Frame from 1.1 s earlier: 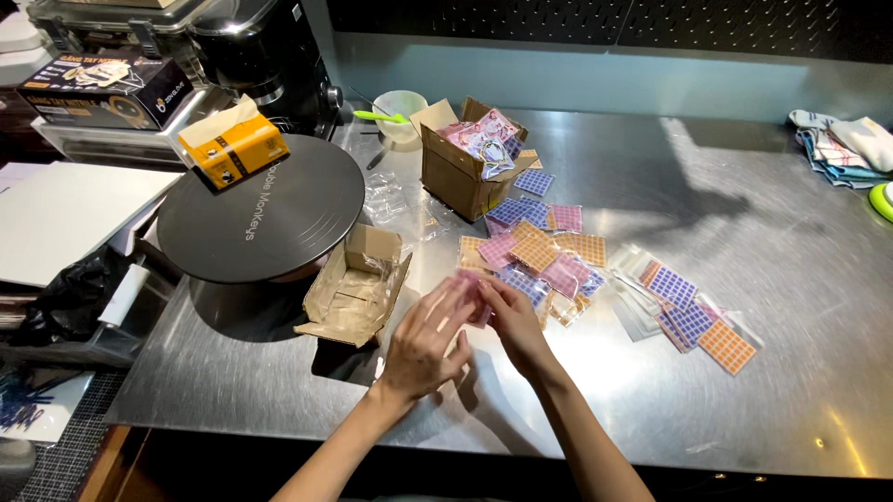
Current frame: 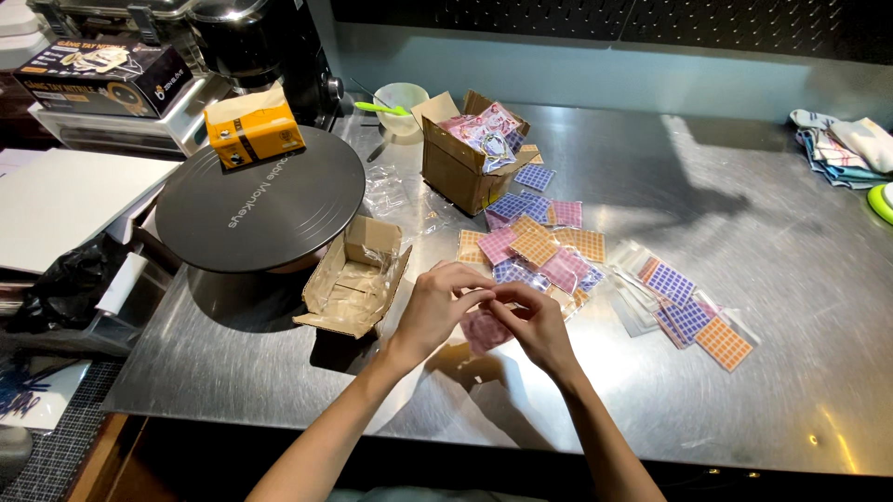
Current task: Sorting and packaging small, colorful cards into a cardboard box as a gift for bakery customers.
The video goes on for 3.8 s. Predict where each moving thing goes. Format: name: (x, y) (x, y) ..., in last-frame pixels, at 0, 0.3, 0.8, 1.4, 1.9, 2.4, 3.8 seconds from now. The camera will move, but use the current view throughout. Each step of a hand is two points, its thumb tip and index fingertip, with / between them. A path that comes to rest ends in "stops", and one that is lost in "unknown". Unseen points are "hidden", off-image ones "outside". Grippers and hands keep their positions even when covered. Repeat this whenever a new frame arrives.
pink patterned card in clear sleeve: (484, 329) (488, 333) (495, 330) (493, 329) (530, 297) (519, 299) (482, 270)
left hand: (493, 294)/(496, 287) (488, 300)/(492, 287) (497, 298)/(502, 286) (480, 295)/(484, 285) (360, 274)/(358, 243) (353, 295)/(376, 253) (473, 247)/(481, 237)
right hand: (483, 303)/(482, 292) (485, 312)/(478, 300) (491, 302)/(489, 289) (486, 310)/(479, 300) (542, 273)/(544, 263) (527, 273)/(528, 262) (500, 242)/(498, 238)

